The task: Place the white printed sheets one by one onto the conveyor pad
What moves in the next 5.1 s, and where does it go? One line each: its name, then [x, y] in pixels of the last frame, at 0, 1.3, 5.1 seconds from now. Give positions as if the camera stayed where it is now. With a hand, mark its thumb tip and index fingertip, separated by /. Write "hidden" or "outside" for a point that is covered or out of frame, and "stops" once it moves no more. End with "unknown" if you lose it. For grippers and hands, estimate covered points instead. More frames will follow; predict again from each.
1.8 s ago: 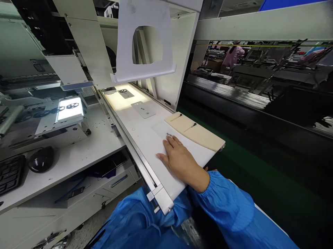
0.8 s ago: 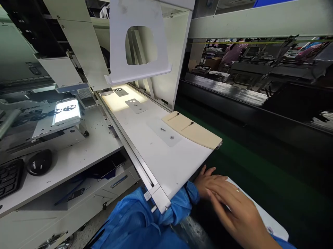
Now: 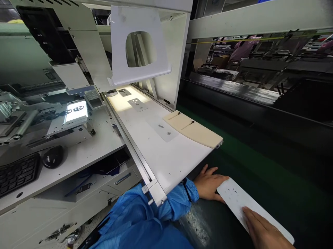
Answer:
stack of white printed sheets: [250, 210] [255, 213] [227, 180]
right hand: [248, 223]/[241, 207] [286, 221]/[278, 215] [162, 161]/[167, 147]

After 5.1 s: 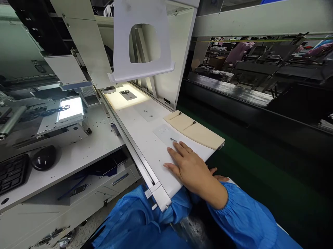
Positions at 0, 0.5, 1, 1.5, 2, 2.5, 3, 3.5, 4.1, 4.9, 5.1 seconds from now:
stack of white printed sheets: [233, 183] [233, 183] [233, 183] [244, 206] [242, 206] [241, 206] [257, 210] [270, 224] [266, 221] [303, 244] [298, 241]
white printed sheet: [170, 138] [172, 137] [181, 137] stops
right hand: [164, 164]/[170, 149] [166, 161]/[171, 146] [218, 193]/[211, 185] [238, 211]/[244, 201] [236, 203]/[242, 198] [236, 212]/[244, 191] [245, 219]/[265, 192] [267, 244]/[276, 202] [253, 236]/[259, 202] outside/[290, 214] outside/[285, 211]

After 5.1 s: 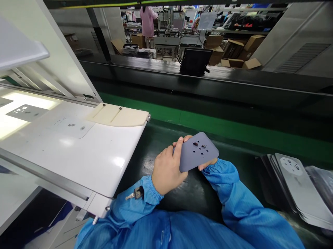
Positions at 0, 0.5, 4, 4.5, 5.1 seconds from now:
stack of white printed sheets: [195, 152] [179, 149] hidden hidden [166, 147]
white printed sheet: hidden [181, 149] [83, 135] [85, 134] [51, 128]
left hand: [183, 167]/[180, 137] [179, 160]/[188, 147] unknown
right hand: [201, 171]/[186, 140] [182, 146]/[179, 132] [115, 175]/[107, 148] [116, 177]/[106, 147] [165, 146]/[162, 139]

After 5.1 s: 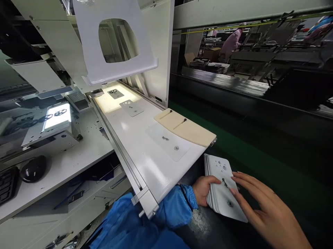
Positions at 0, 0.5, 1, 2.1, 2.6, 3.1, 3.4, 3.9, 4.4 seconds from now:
stack of white printed sheets: [224, 188] [221, 185] [220, 184] [218, 185] [218, 185] [219, 184] [219, 184] [219, 182] [234, 181]
left hand: [223, 180]/[230, 181] [219, 182]/[224, 177] [219, 181]/[225, 178] [217, 168]/[225, 173] [216, 167]/[224, 172] [215, 166]/[222, 172] [214, 165]/[222, 172] [215, 165]/[226, 176] [219, 169]/[202, 154]
right hand: [237, 193]/[230, 180] [221, 220]/[224, 179] [228, 209]/[219, 184] [245, 210]/[229, 189] [241, 210]/[227, 188] [249, 203]/[239, 187] [243, 199]/[235, 185] [228, 202]/[221, 182] [255, 194]/[243, 179]

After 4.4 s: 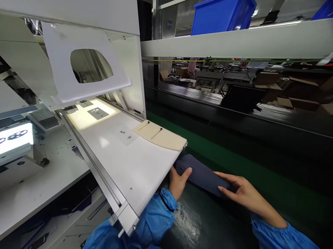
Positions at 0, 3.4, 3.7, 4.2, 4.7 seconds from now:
stack of white printed sheets: [203, 176] [194, 182] [198, 184] stops
left hand: [191, 169]/[178, 158] [188, 168]/[186, 174] stops
right hand: [217, 184]/[209, 173] [179, 181]/[178, 176] [207, 191]/[206, 183] [210, 186]/[207, 187] [213, 185]/[211, 186]

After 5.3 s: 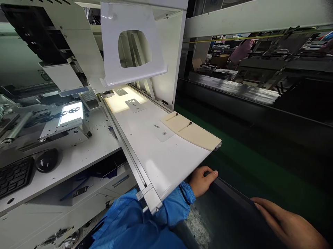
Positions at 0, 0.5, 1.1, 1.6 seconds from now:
right hand: [255, 205]/[247, 200] [256, 205]/[245, 203] [253, 211]/[246, 206] [251, 212]/[249, 208]

